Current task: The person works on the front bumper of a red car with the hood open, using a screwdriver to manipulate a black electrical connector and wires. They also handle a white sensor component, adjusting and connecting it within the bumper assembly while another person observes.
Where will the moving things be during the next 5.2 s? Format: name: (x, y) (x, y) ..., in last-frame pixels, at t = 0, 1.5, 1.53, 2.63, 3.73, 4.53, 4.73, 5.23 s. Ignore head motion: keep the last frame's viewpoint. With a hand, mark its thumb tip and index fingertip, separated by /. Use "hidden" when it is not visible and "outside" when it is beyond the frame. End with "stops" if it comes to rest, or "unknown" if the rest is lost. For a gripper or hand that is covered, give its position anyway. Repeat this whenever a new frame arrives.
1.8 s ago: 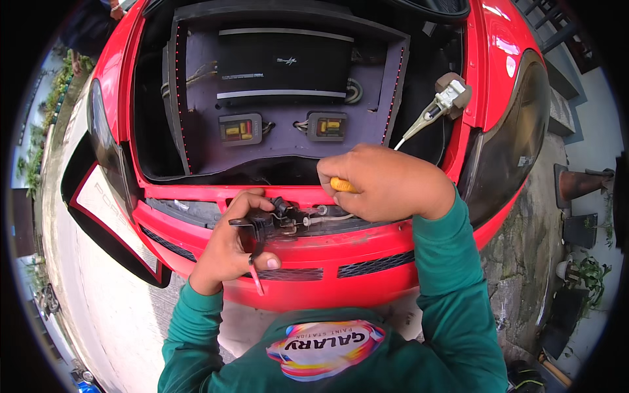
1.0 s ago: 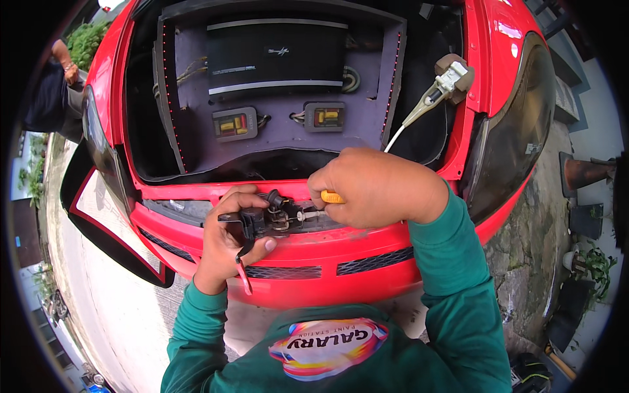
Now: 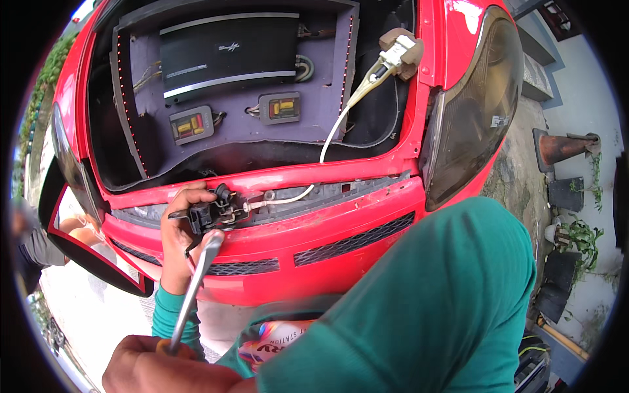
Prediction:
yellow-handled screwdriver: (179, 339) (482, 117) (495, 92) hidden hidden (329, 212) (341, 189) (341, 189)
black hood latch with red lever: (213, 212) (225, 213) (226, 213) (226, 211) (224, 210) stops
white actuator with foam pad and cable: (391, 61) (391, 61) (391, 61) (384, 81) (368, 81) (368, 62) (368, 62) (386, 70)
left hand: (225, 234)/(211, 198) (236, 234)/(220, 197) stops
right hand: outside (489, 78)/(495, 41) (474, 70)/(478, 33) (368, 82)/(377, 75) (370, 59)/(369, 46) (353, 214)/(339, 200) (360, 175)/(343, 157) (374, 151)/(374, 140)

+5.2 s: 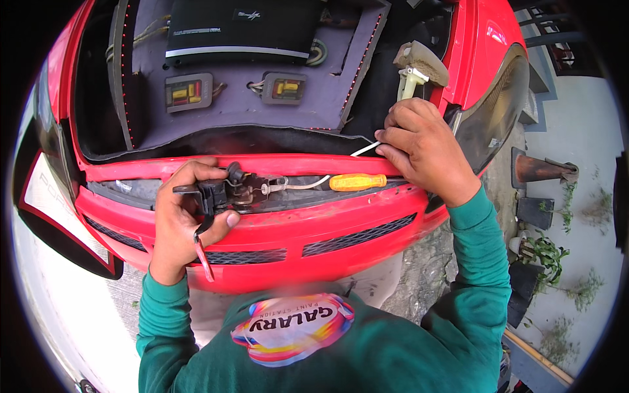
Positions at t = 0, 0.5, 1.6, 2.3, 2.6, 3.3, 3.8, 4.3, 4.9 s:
white actuator with foam pad and cable: (414, 76) (421, 87) stops
left hand: (235, 216)/(220, 176) (235, 213)/(221, 177) (229, 211)/(219, 174) (230, 210)/(217, 152) stops
right hand: (386, 148)/(388, 138) (379, 167)/(372, 129) (369, 163)/(374, 128) stops

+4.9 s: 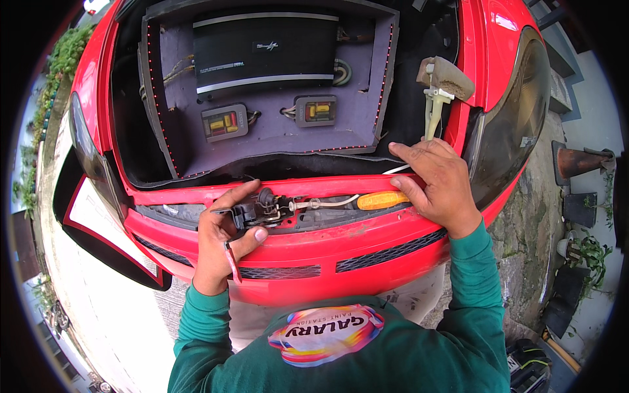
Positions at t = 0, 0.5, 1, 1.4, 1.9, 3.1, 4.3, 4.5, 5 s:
black hood latch with red lever: (255, 212) (255, 212) (255, 212) (254, 211) (254, 214) (272, 231) (270, 232) stops
white actuator with foam pad and cable: (439, 93) (439, 93) (439, 93) (439, 93) (439, 93) (460, 83) (471, 94) (468, 97) (463, 94)
left hand: (265, 232)/(255, 181) (265, 233)/(255, 182) (266, 231)/(255, 182) (266, 231)/(256, 183) (265, 233)/(257, 192) (285, 261)/(266, 209) (277, 264)/(261, 215) stops
right hand: (394, 180)/(399, 147) (394, 181)/(399, 147) (394, 180)/(399, 148) (394, 181)/(399, 148) (394, 180)/(399, 149) (447, 61)/(452, 50) (473, 69)/(472, 52) (472, 74)/(470, 54) (467, 75)/(465, 56)

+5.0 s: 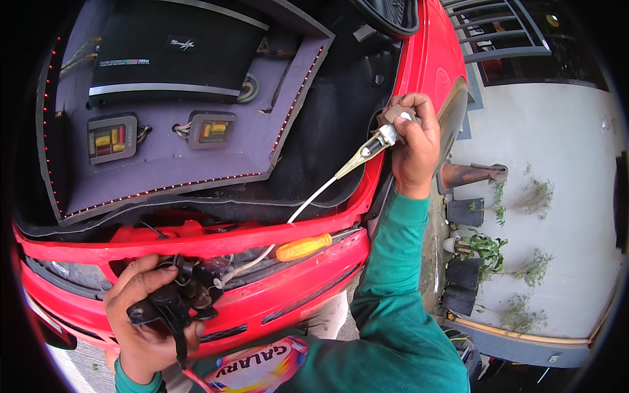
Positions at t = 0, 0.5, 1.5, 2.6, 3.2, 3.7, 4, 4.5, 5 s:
black hood latch with red lever: (180, 295) (178, 296) (177, 299) (176, 299) (174, 296) (171, 296) (169, 293) (161, 290) (162, 289)
white actuator with foam pad and cable: (385, 136) (385, 135) (385, 134) (361, 123) (362, 121) (362, 121) (362, 121) (349, 116) (352, 122)
left hand: (199, 327)/(167, 273) (194, 325)/(166, 272) (195, 327)/(165, 281) (194, 326)/(165, 276) (195, 322)/(167, 273) (191, 321)/(166, 275) (190, 319)/(165, 271) (182, 313)/(155, 266) (183, 313)/(156, 266)
right hand: (399, 121)/(403, 102) (399, 119)/(402, 102) (399, 117)/(404, 101) (317, 207)/(323, 196) (254, 281)/(247, 270) (261, 273)/(259, 270) (289, 226)/(285, 204) (339, 119)/(357, 83) (343, 123)/(360, 91)

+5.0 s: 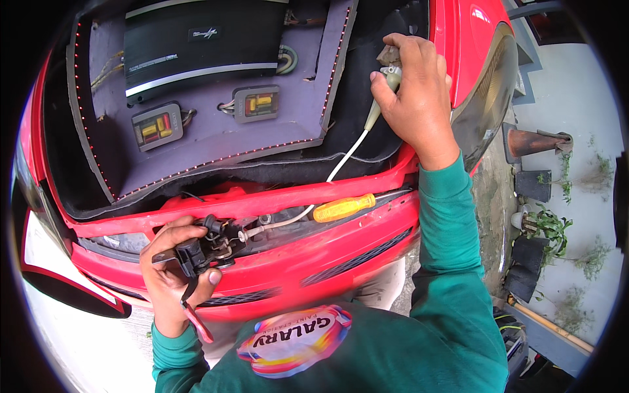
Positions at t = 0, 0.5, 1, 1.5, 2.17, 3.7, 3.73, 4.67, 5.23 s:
black hood latch with red lever: (200, 251) (204, 252) (206, 252) (202, 252) (195, 247) (212, 238) (211, 238) (210, 246) (206, 242)
left hand: (217, 272)/(197, 230) (218, 275)/(199, 231) (219, 276)/(200, 232) (218, 274)/(199, 231) (210, 268)/(198, 230) (177, 269)/(202, 240) (178, 271)/(202, 242) (216, 303)/(219, 266) (188, 272)/(199, 228)

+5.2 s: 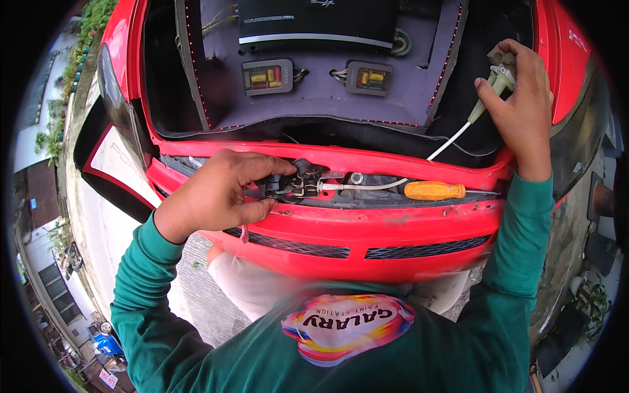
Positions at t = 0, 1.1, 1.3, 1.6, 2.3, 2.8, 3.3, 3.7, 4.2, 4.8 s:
black hood latch with red lever: (292, 184) (293, 186) (294, 185) (295, 184) (295, 188) (296, 186) (295, 185) (293, 185) (298, 192) (306, 207)
white actuator with foam pad and cable: (500, 78) (502, 78) (503, 78) (503, 79) (505, 84) (515, 81) (517, 79) (518, 79) (527, 97) (542, 118)
left hand: (264, 206)/(289, 169) (270, 204)/(292, 169) (271, 206)/(293, 170) (271, 208)/(293, 173) (267, 210)/(289, 177) (262, 207)/(284, 176) (263, 209)/(285, 175) (264, 207)/(286, 173) (265, 216)/(284, 181) (256, 222)/(279, 190)
right hand: (487, 78)/(502, 44) (490, 78)/(505, 45) (490, 78)/(506, 45) (489, 81)/(505, 47) (486, 87)/(502, 57) (499, 70)/(514, 58) (502, 66)/(517, 57) (504, 64)/(519, 57) (550, 86)/(542, 79) (566, 97)/(560, 72)

